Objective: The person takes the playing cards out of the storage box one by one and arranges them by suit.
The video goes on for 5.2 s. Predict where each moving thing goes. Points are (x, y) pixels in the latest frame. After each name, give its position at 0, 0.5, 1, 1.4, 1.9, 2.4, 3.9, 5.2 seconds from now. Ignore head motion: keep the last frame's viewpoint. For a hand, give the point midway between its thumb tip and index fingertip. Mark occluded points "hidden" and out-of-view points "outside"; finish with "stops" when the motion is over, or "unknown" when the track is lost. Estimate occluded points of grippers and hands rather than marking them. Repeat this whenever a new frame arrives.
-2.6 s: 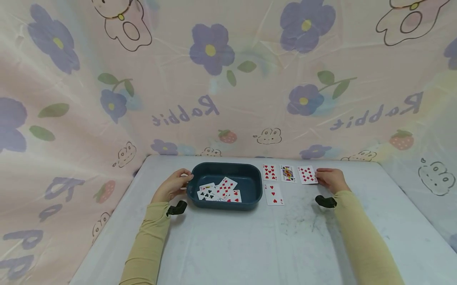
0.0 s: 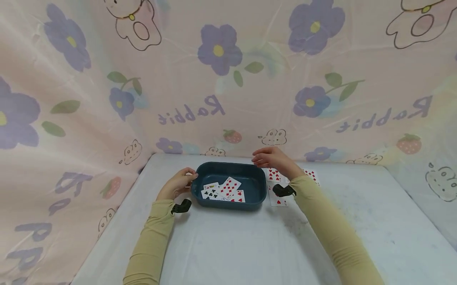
nine of diamonds playing card: (228, 189) (228, 189) (226, 191) (224, 193) (223, 192) (222, 190) (288, 172) (319, 200)
right hand: (257, 156) (237, 173) (232, 178) (229, 181) (227, 183) (230, 184) (300, 176) (332, 205)

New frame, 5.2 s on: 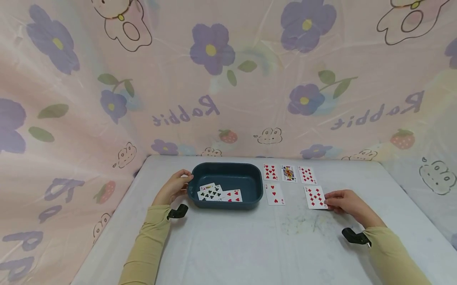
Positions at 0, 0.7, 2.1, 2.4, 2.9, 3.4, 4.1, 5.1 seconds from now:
eight of clubs playing card: (211, 193) (211, 193) (211, 193) (211, 193) (211, 193) (208, 196) (209, 195) (237, 169)
right hand: (328, 202) (329, 203) (245, 168) (230, 176) (222, 181) (217, 185) (218, 192) (250, 170)

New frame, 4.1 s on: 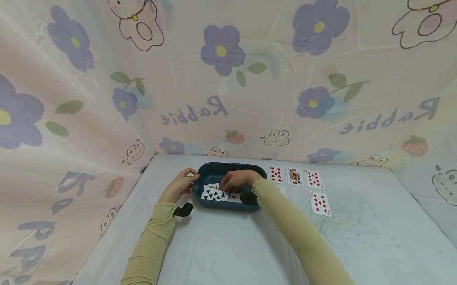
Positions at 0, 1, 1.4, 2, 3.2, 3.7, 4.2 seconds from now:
eight of clubs playing card: (214, 195) (243, 170) (274, 165) (327, 171) (337, 181) stops
right hand: (223, 192) (256, 171) (286, 168) (339, 177) (351, 189) (352, 188) (341, 172)

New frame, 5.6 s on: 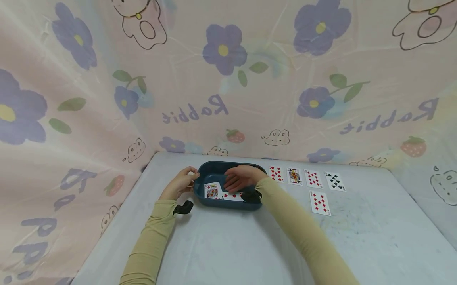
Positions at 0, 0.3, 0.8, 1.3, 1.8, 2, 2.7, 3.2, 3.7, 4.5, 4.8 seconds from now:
diamond face playing card: (212, 191) (212, 191) (212, 191) (213, 191) (217, 189) (216, 188) (230, 184) (235, 185) (250, 170) (309, 195) (329, 211)
right hand: (227, 178) (221, 180) (220, 176) (219, 182) (220, 186) (223, 184) (236, 176) (240, 175) (259, 171) (319, 199) (340, 215)

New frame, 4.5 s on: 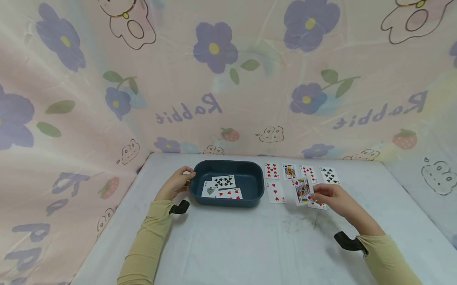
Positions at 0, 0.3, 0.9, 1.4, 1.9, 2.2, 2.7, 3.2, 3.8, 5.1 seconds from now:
diamond face playing card: (303, 191) (323, 206) (326, 229) (325, 227) stops
right hand: (314, 195) (335, 210) (339, 232) (338, 232) (339, 232) (340, 232) (325, 208) (256, 174) (231, 179) (225, 183)

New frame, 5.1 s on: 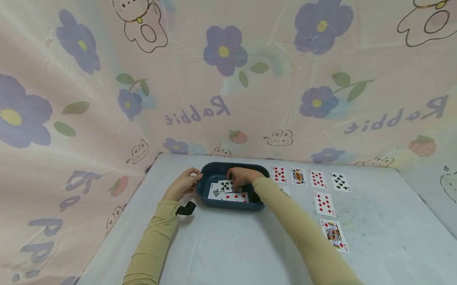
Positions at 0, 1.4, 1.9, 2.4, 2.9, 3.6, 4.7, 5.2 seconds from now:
nine of clubs playing card: (228, 186) (231, 184) (231, 187) (233, 186) (238, 179) (286, 171) (353, 205) (351, 206)
right hand: (231, 186) (233, 183) (233, 187) (236, 183) (241, 175) (298, 170) (366, 207) (365, 208)

